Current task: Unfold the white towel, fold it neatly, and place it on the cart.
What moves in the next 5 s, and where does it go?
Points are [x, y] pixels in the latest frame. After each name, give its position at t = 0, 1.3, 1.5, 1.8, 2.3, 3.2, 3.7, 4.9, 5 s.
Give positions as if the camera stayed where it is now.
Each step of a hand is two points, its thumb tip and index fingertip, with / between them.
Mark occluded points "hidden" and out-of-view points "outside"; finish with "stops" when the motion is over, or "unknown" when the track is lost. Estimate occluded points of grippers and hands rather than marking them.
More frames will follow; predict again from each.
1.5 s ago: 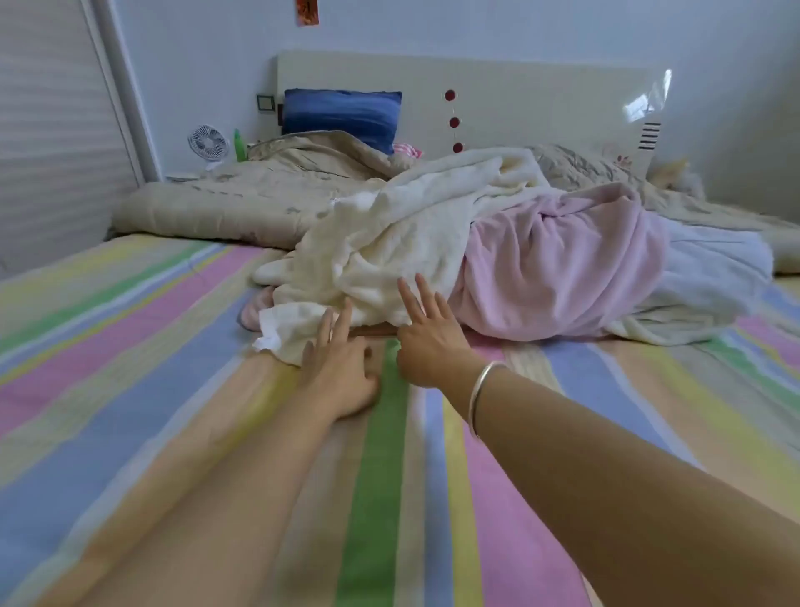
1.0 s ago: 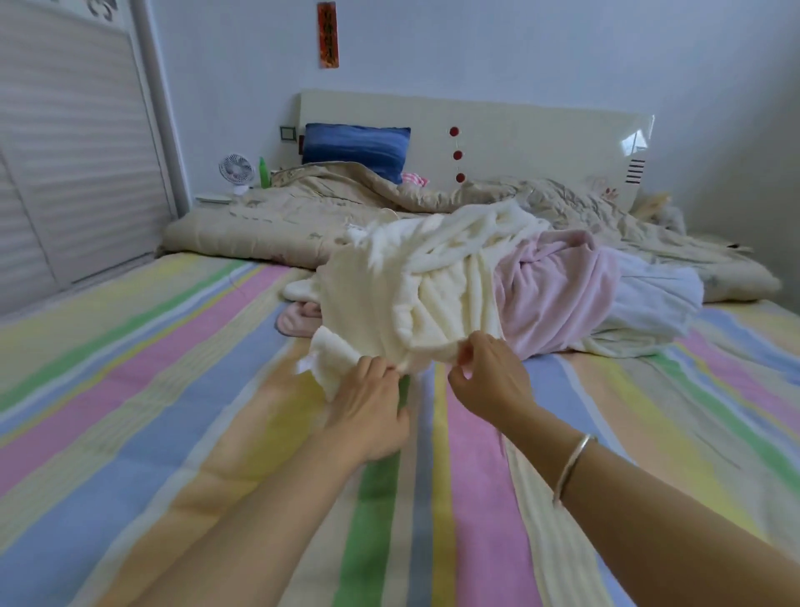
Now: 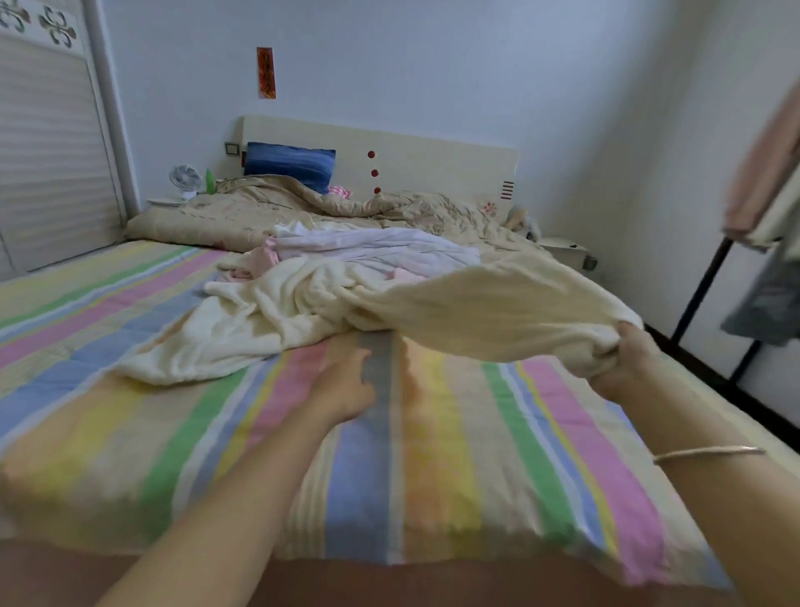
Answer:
cream-white towel: [362, 304] [468, 307] [480, 332] [441, 340] [393, 317] [402, 330] [385, 342] [418, 373] [416, 374]
left hand: [368, 385]/[369, 349] [525, 380]/[510, 384] unknown
right hand: [614, 324]/[594, 329] [621, 354]/[613, 369] [617, 411]/[603, 426] [582, 370]/[574, 373] [506, 346]/[503, 352] [572, 308]/[573, 313] [564, 321]/[567, 306] [687, 442]/[687, 433] [720, 451]/[721, 445]

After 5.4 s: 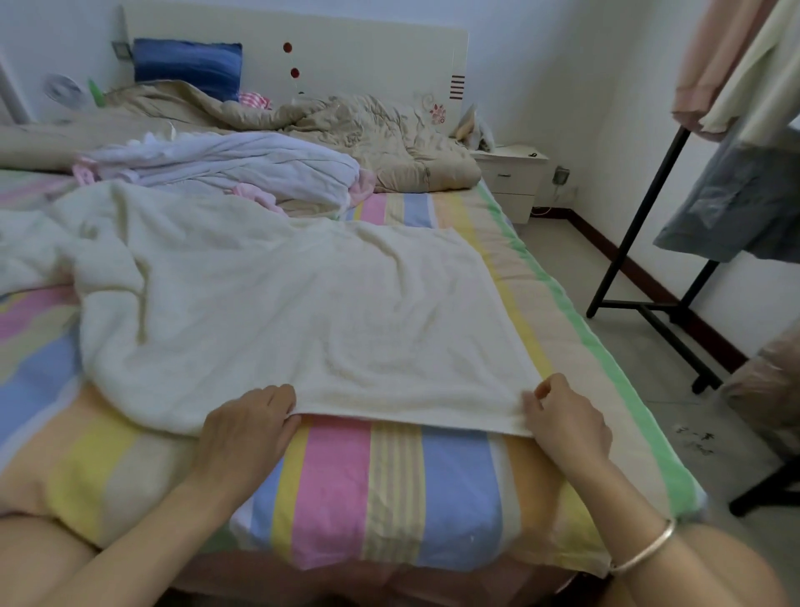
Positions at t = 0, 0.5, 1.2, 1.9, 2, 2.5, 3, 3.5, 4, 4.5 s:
cream-white towel: [250, 307] [264, 324] [258, 313] [258, 313] [258, 313] [285, 297] [302, 282] [240, 264] [240, 264] [222, 264]
left hand: [294, 418]/[278, 421] [319, 510]/[280, 498] [354, 401]/[344, 356] [388, 288]/[390, 283] [394, 273]/[394, 269] [423, 253]/[416, 240] [438, 258]/[430, 243] [344, 248]/[354, 251] [116, 274]/[137, 268] outside
right hand: [531, 388]/[542, 397] [558, 445]/[575, 462] [429, 392]/[446, 359] [460, 274]/[481, 264] [424, 278]/[422, 266] [465, 242]/[477, 243] [478, 233]/[476, 226] [375, 247]/[379, 238] [139, 291]/[159, 281] [92, 332]/[97, 326]

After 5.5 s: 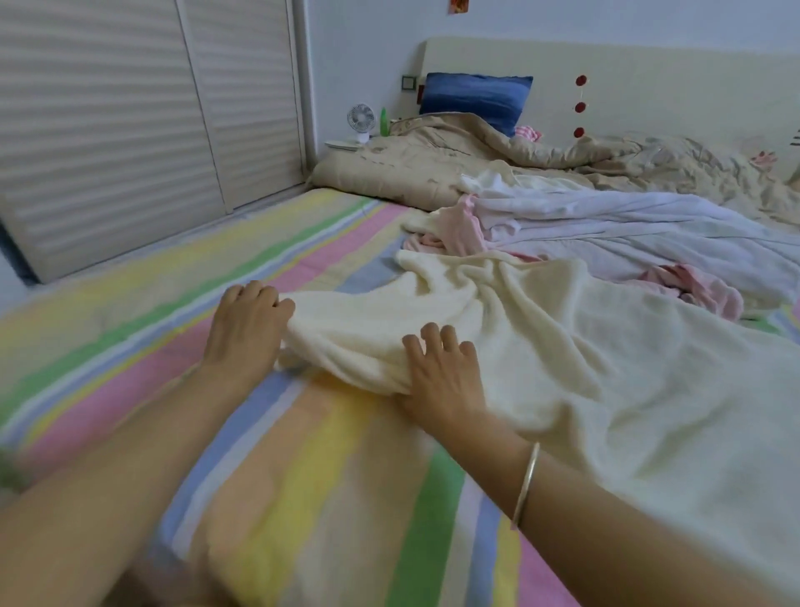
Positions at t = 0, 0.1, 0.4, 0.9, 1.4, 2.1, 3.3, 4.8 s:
cream-white towel: [581, 375] [571, 375] [537, 375] [474, 359] [464, 352] [414, 339] [391, 391] [571, 465]
left hand: [248, 348]/[268, 328] [214, 358]/[235, 331] [153, 339]/[179, 299] [142, 337]/[170, 332] [239, 366]/[239, 363] [102, 300]/[105, 314] [66, 351]/[43, 356] outside
right hand: [408, 391]/[415, 353] [382, 379]/[380, 347] [283, 351]/[282, 381] [235, 318]/[237, 317] [270, 337]/[265, 335] [215, 276]/[200, 263] [73, 445]/[97, 452] outside

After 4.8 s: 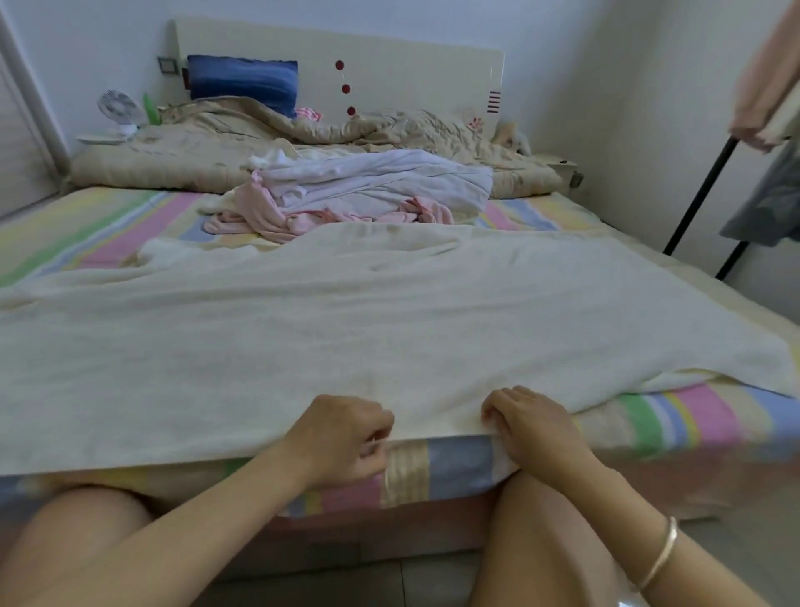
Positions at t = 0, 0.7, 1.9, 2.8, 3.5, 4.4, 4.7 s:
cream-white towel: [356, 332] [379, 337] [439, 329] [375, 349] [375, 349] [283, 306] [320, 300]
left hand: [376, 447]/[371, 446] [590, 412]/[581, 406] [704, 425]/[697, 391] [335, 325]/[342, 317] [68, 297]/[83, 297] [146, 252]/[143, 243] [245, 234]/[253, 225]
right hand: [499, 411]/[490, 421] [679, 355]/[665, 404] outside [404, 338]/[415, 314] [180, 291]/[163, 280] [202, 239]/[225, 245] [286, 239]/[307, 249]

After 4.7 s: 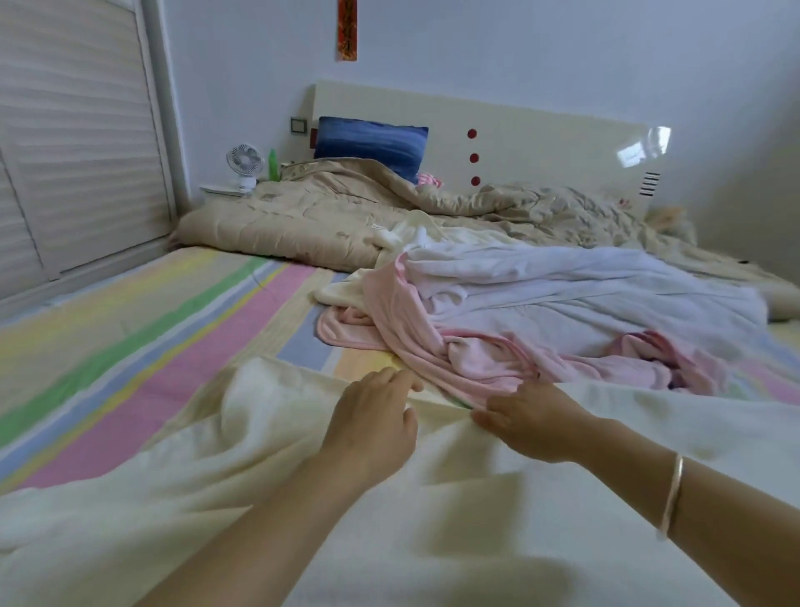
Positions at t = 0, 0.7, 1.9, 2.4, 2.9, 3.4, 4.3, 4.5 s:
cream-white towel: [500, 513] [543, 489] [410, 483] [366, 432] [363, 446] [296, 445] [336, 393] [361, 394]
pink towel: [500, 359] [532, 381] [452, 267] stops
left hand: [411, 397]/[424, 376] [500, 402]/[504, 356] [278, 402]/[269, 356] [196, 320]/[194, 317] [211, 352]/[184, 322] [189, 359]/[171, 351] [169, 357]/[135, 337] [173, 354]/[147, 332]
right hand: [473, 407]/[500, 424] [619, 424]/[621, 377] [421, 410]/[430, 412] [377, 315]/[380, 323] [345, 357]/[333, 329] [224, 326]/[236, 325] [200, 333]/[211, 327] [196, 344]/[206, 319]

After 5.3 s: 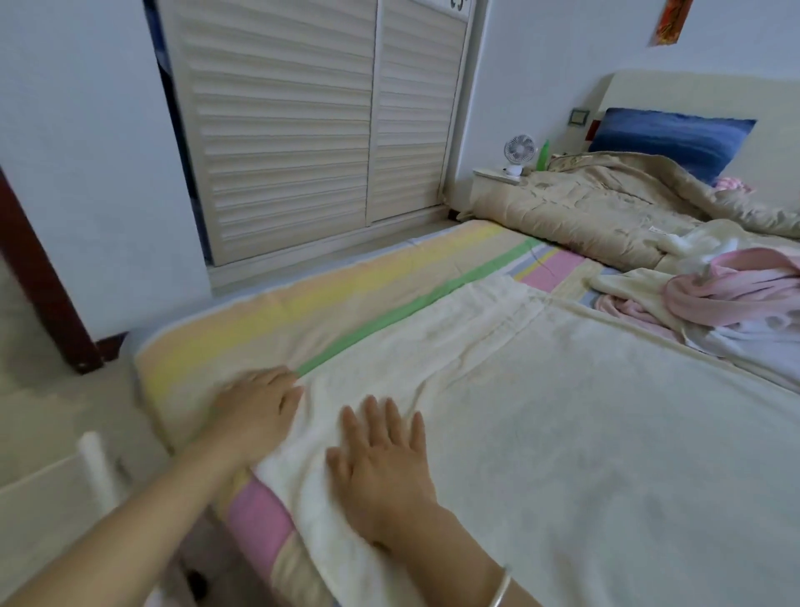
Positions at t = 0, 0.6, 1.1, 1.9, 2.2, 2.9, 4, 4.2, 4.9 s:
cream-white towel: [612, 476] [668, 529] outside outside outside hidden hidden hidden hidden
left hand: [296, 380]/[295, 375] [255, 396]/[246, 417] [610, 502]/[610, 494] unknown
right hand: [336, 442]/[352, 400] [275, 532]/[306, 459] [691, 551]/[619, 548] unknown

